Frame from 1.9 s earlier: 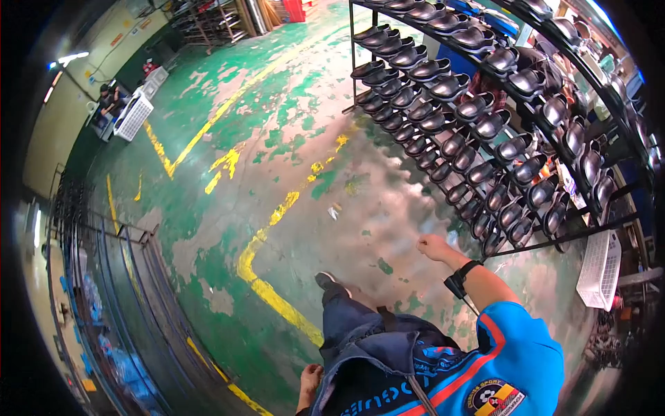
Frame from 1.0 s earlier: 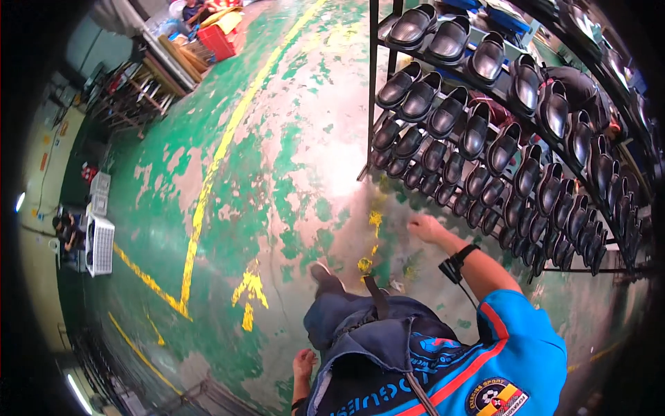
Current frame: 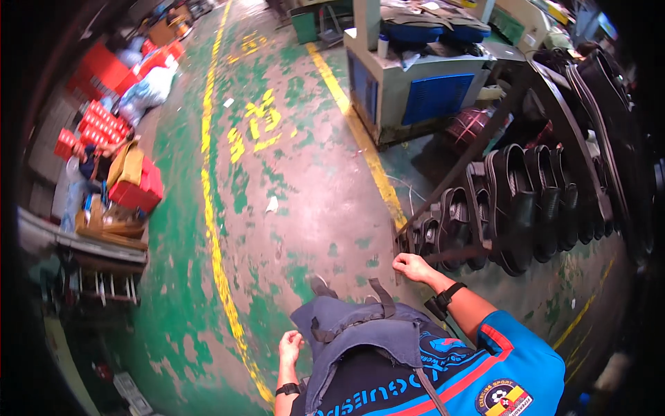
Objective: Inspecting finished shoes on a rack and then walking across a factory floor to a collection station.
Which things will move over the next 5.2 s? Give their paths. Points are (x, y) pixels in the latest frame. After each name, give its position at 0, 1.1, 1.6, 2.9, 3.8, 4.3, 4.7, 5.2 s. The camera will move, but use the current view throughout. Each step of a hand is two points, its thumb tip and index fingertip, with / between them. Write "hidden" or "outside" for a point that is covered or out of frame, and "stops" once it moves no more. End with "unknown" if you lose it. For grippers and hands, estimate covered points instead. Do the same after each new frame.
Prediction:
black slip-on shoe: hidden (485, 201) (476, 226) (406, 83) (395, 81) (389, 58) (357, 53) (297, 50)
black slip-on shoe: hidden (466, 189) (466, 189) (433, 37) (422, 57) (413, 47) (381, 35) (314, 22)
left hand: (300, 335)/(298, 332) (315, 123)/(315, 125) (350, 79)/(350, 81) (393, 69)/(403, 83) (386, 62)/(396, 81) (370, 57)/(389, 58) (339, 56)/(356, 55) (288, 56)/(293, 50)
right hand: (398, 266)/(398, 267) (484, 190)/(485, 212) (475, 217)/(467, 225) (394, 68)/(399, 60) (399, 94)/(426, 101) (393, 87)/(421, 91) (369, 73)/(392, 74) (320, 60)/(333, 53)

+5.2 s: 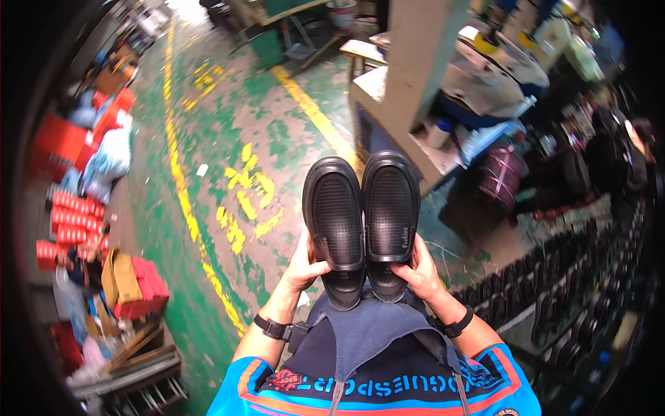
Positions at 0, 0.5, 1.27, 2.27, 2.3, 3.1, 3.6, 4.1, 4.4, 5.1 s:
black slip-on shoe: (336, 230) (318, 250) (334, 239) (327, 239) (327, 238) (330, 231) (334, 237) (349, 239) (353, 238) (346, 233)
black slip-on shoe: (391, 223) (392, 223) (394, 224) (386, 226) (386, 224) (383, 221) (383, 228) (400, 231) (406, 232) (396, 227)
left hand: (335, 267)/(321, 216) (326, 288)/(303, 237) (341, 279)/(315, 226) (334, 278)/(311, 225) (334, 277)/(311, 224) (328, 260)/(323, 222) (331, 268)/(327, 228) (346, 273)/(341, 226) (350, 273)/(345, 224) (342, 268)/(336, 219)

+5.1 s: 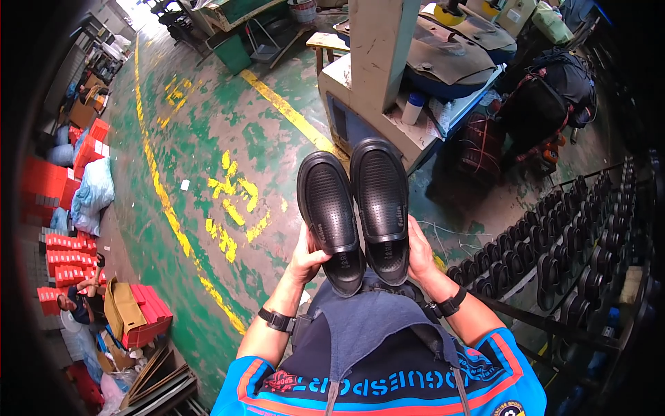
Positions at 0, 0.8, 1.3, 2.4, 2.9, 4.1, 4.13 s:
black slip-on shoe: (330, 220) (397, 204) (497, 210) (543, 276) (566, 282) hidden hidden
black slip-on shoe: (381, 208) (438, 219) (508, 235) (515, 290) (515, 290) hidden hidden
black slip-on shoe: hidden (590, 290) (590, 290) (590, 290) (587, 299) (579, 226) (579, 227)
black slip-on shoe: hidden (576, 318) (576, 318) (576, 318) (566, 325) (574, 269) (573, 269)
left hand: (332, 256)/(319, 208) (388, 241)/(385, 194) (484, 231)/(488, 197) (544, 277)/(544, 280) (593, 297)/(588, 299) (564, 225)/(575, 205) (564, 225)/(575, 206)
right hand: (411, 221)/(396, 212) (459, 240)/(451, 226) (511, 261)/(509, 247) (514, 301)/(505, 302) (572, 326)/(556, 347) (559, 274)/(569, 291) (559, 274)/(569, 291)

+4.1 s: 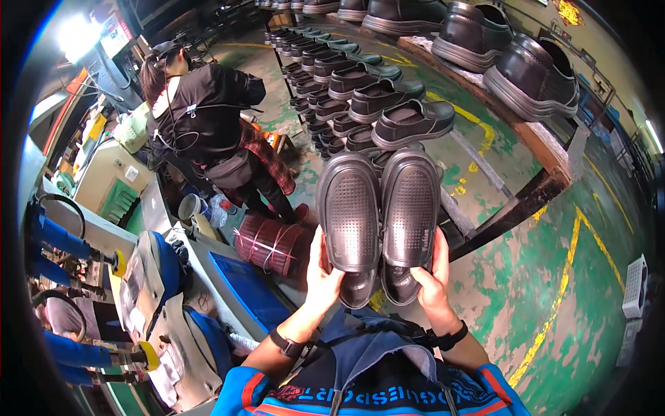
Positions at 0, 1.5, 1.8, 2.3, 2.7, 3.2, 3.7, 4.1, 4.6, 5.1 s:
black slip-on shoe: (350, 227) (325, 269) (324, 266) (347, 265) (353, 258) (382, 227) (445, 155) stops
black slip-on shoe: (408, 224) (405, 268) (402, 264) (418, 263) (417, 256) (439, 245) (471, 183) stops
black slip-on shoe: (473, 36) (473, 36) (473, 36) (473, 36) (473, 36) (473, 36) (473, 36) (473, 36) (488, 44) (462, 112)
black slip-on shoe: (532, 77) (532, 77) (532, 77) (532, 77) (532, 77) (532, 77) (532, 77) (532, 77) (528, 70) (597, 216)
left hand: (350, 261)/(322, 226) (297, 255)/(324, 242) (295, 259)/(322, 243) (306, 263)/(324, 251) (342, 269)/(328, 243) (370, 245)/(354, 207) (444, 152)/(435, 134) (418, 34)/(429, 41) (476, 19)/(478, 19) (390, 129)/(447, 124)
right hand: (415, 269)/(437, 227) (395, 287)/(432, 252) (396, 286)/(432, 249) (411, 282)/(433, 252) (411, 281)/(432, 251) (423, 278)/(449, 249) (469, 204)/(487, 200) (578, 160)/(582, 148) (557, 64)/(568, 79) (519, 300)/(609, 264)

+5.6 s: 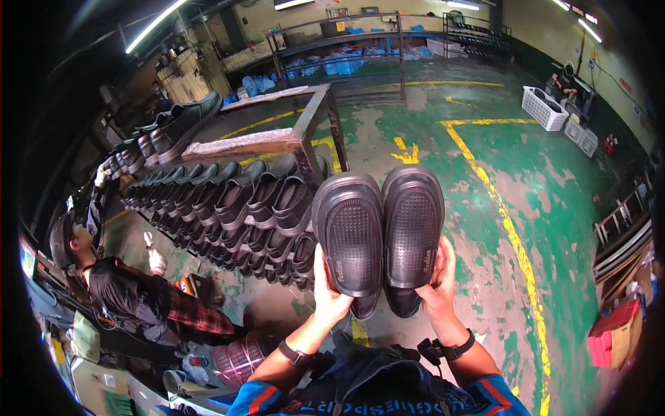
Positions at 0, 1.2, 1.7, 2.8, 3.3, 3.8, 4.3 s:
black slip-on shoe: (350, 241) (354, 269) (364, 278) (345, 293) (350, 295) (347, 300) (354, 282)
black slip-on shoe: (412, 236) (402, 267) (410, 278) (399, 288) (407, 291) (419, 297) (437, 296)
left hand: (361, 283)/(318, 245) (360, 306)/(330, 273) (367, 309)/(342, 279) (351, 326)/(325, 298) (339, 308)/(348, 301) (356, 313)/(377, 313) (350, 304)/(345, 287)
right hand: (414, 281)/(443, 235) (412, 304)/(424, 260) (421, 314)/(433, 274) (413, 329)/(426, 281) (417, 315)/(417, 286) (417, 311)/(397, 313) (442, 302)/(425, 298)

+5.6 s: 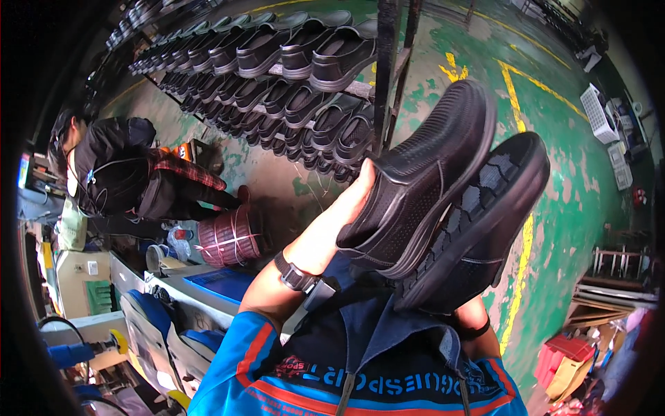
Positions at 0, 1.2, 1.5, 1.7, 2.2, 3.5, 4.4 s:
black slip-on shoe: (421, 179) outside outside outside hidden hidden hidden
black slip-on shoe: (476, 224) outside outside outside hidden hidden hidden
black slip-on shoe: hidden hidden hidden (261, 90) (250, 108) (180, 178) (158, 227)
black slip-on shoe: hidden (295, 106) (295, 106) (295, 106) (295, 106) (249, 141) (206, 180)
left hand: (364, 157)/(415, 163) outside outside (278, 143)/(284, 137) (268, 104)/(268, 113) (259, 200)/(237, 208) (242, 231)/(215, 243)
right hand: (466, 254)/(449, 246) outside (368, 4)/outside (336, 171)/(336, 163) (294, 123)/(303, 132) (285, 167)/(277, 143) (246, 190)/(231, 165)

